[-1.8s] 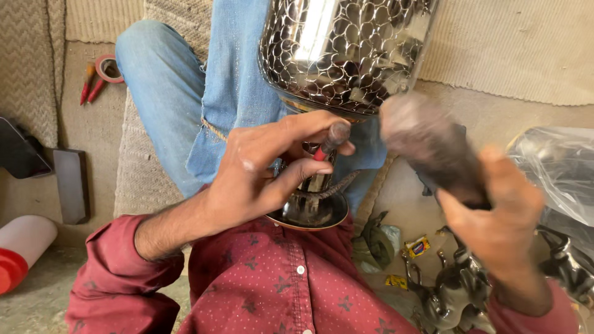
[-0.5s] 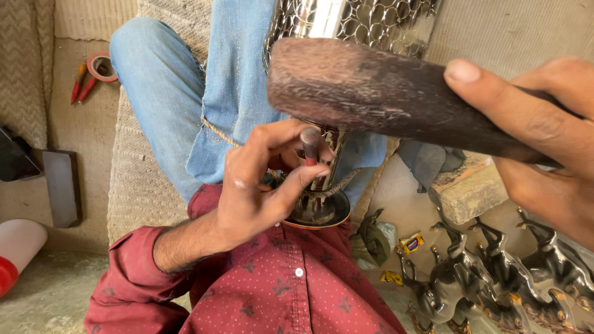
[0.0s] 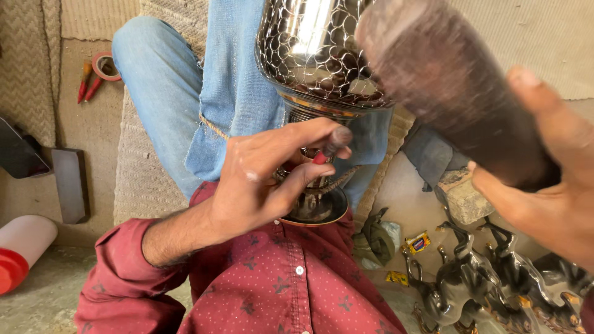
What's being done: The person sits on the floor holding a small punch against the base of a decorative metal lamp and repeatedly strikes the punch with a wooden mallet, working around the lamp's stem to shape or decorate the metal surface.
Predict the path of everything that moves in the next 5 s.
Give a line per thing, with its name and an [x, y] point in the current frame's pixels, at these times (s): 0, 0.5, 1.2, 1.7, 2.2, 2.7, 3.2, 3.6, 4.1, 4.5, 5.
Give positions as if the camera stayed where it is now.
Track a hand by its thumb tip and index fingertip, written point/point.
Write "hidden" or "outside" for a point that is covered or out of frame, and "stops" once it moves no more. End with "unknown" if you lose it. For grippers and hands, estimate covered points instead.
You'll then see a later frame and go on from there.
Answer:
dark wooden mallet: [459, 97] [449, 188] [479, 218] [453, 156] [408, 99] [363, 82] [534, 80] [389, 133] [394, 133] [385, 142] [427, 106]
small metal punch with red band: [324, 156] [357, 187] [342, 173] [309, 158] [283, 148] [265, 152] [294, 154] [290, 157] [290, 160] [284, 160] [313, 148]
left hand: [320, 167]/[330, 129] [313, 195]/[390, 168] [328, 181]/[373, 159] [308, 174]/[333, 132] [288, 157]/[284, 112] [283, 160]/[253, 134] [296, 171]/[308, 129] [299, 172]/[310, 130] [294, 172]/[307, 146] [298, 171]/[298, 141] [315, 157]/[317, 124]
right hand: [467, 167]/[477, 92] [443, 206]/[477, 180] [419, 207]/[450, 204] [456, 185]/[485, 166] [447, 154]/[438, 79] [455, 123]/[383, 62] [467, 149]/[483, 134] [450, 181]/[451, 104] [440, 166]/[427, 81] [455, 181]/[425, 108] [466, 154]/[485, 86]

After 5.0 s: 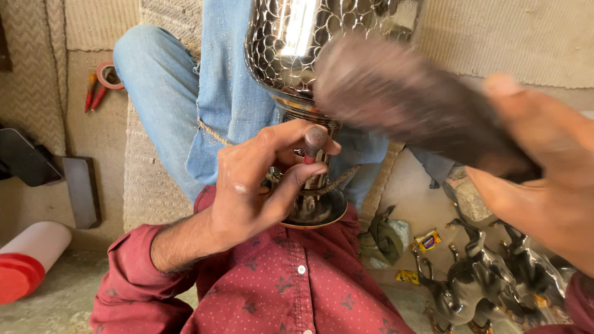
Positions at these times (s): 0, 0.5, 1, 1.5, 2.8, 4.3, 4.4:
dark wooden mallet: [427, 107] [402, 114] [436, 90] [464, 117] [453, 206] [544, 101] [400, 138]
small metal punch with red band: [311, 154] [306, 159] [308, 156] [347, 152] [385, 193] [318, 159] [310, 164]
left hand: [313, 162]/[313, 129] [315, 165]/[293, 145] [319, 165]/[293, 142] [339, 164]/[351, 130] [360, 199]/[424, 185] [311, 167]/[332, 133] [308, 168]/[315, 142]
right hand: [470, 155]/[486, 85] [494, 155]/[452, 95] [510, 151]/[500, 82] [497, 175]/[511, 99] [398, 204]/[421, 199] [462, 174]/[480, 150] [466, 175]/[461, 119]

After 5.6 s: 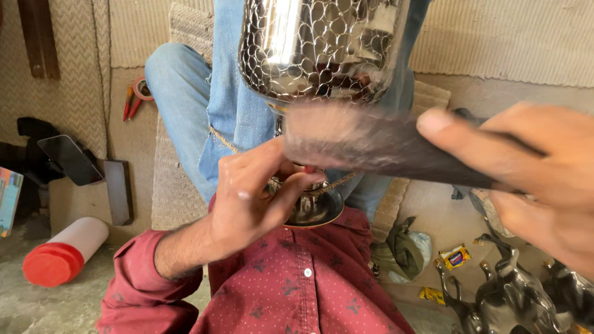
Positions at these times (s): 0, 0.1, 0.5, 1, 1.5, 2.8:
dark wooden mallet: [408, 147] [434, 130] [523, 176] [456, 197] [425, 203] [418, 191]
small metal punch with red band: [309, 170] [320, 166] [363, 189] [337, 263] outside hidden
left hand: [312, 174]/[309, 150] [321, 176]/[332, 143] [341, 201]/[401, 175] [360, 288]/[394, 273] outside outside
right hand: [484, 191]/[468, 109] [484, 186]/[471, 119] [439, 208]/[468, 189] [381, 219]/[413, 204] [352, 223]/[409, 183] [349, 212]/[408, 173]

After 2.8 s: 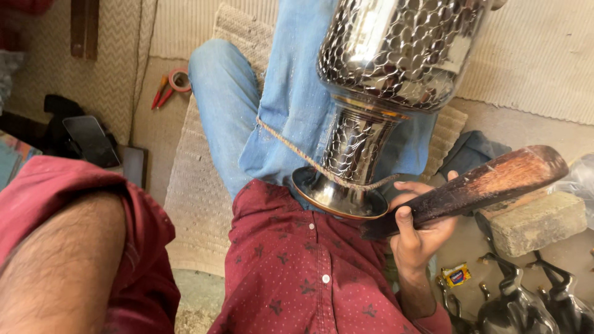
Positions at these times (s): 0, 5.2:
right hand: [401, 206]/[455, 175] [415, 200]/[462, 177]

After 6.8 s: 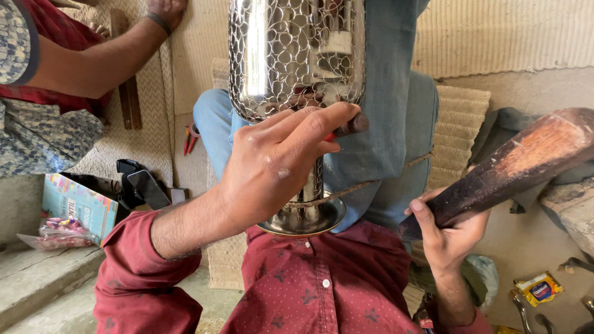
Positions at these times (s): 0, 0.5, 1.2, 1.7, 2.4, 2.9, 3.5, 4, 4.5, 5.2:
dark wooden mallet: [501, 174] [514, 167] [440, 142] [456, 92] [433, 126] [462, 149] [502, 189] [499, 157] [419, 126] [508, 40]
small metal punch with red band: [332, 135] [354, 138] [358, 133] [318, 126] [343, 126] [362, 149] [362, 168] [333, 130] [314, 129] [274, 129]
left hand: [328, 141]/[350, 108] [325, 148]/[373, 113] [324, 146]/[373, 106] [326, 128]/[323, 98] [335, 136]/[355, 100] [332, 159]/[386, 122] [331, 164]/[387, 143] [304, 144]/[351, 104] [301, 138]/[325, 102] [280, 130]/[261, 107]
right hand: [418, 199]/[467, 172] [426, 194]/[475, 171] [447, 178]/[499, 145] [475, 154]/[484, 88] [460, 170]/[488, 123] [431, 191]/[459, 163] [422, 200]/[465, 190] [441, 183]/[512, 159] [457, 163]/[479, 105] [461, 142]/[435, 65]

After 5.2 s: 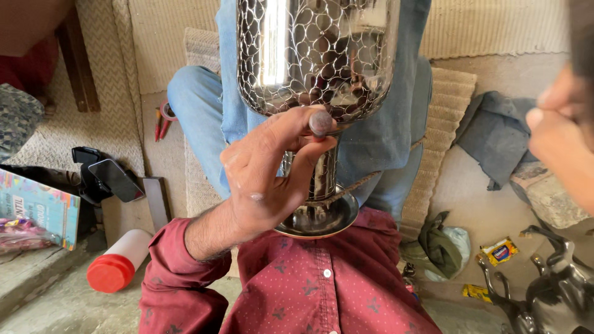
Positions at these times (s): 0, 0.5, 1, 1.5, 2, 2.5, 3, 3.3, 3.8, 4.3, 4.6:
dark wooden mallet: [585, 51] [417, 109] [465, 101] [481, 142] [442, 178] [479, 186] [546, 132] [551, 182] [497, 72] [396, 100] [370, 78]
small metal punch with red band: [318, 135] [308, 139] [343, 137] [384, 149] [384, 170] [366, 173] [331, 136] [337, 136] [318, 135] [289, 135] [274, 133]
left hand: [320, 135]/[310, 112] [318, 135]/[295, 119] [344, 141]/[349, 107] [353, 166]/[407, 127] [344, 176]/[410, 148] [323, 174]/[391, 147] [303, 143]/[338, 108] [310, 146]/[346, 104] [317, 134]/[323, 105] [298, 138]/[277, 110] [292, 136]/[249, 109]
right hand: [507, 147]/[503, 72] [519, 143]/[466, 71] [496, 162]/[515, 90] [455, 187]/[490, 138] [437, 209]/[475, 188] [443, 197]/[483, 188] [481, 175]/[533, 154] [502, 175]/[526, 177] [492, 151]/[498, 79] [512, 145]/[438, 70] [491, 114]/[395, 46]

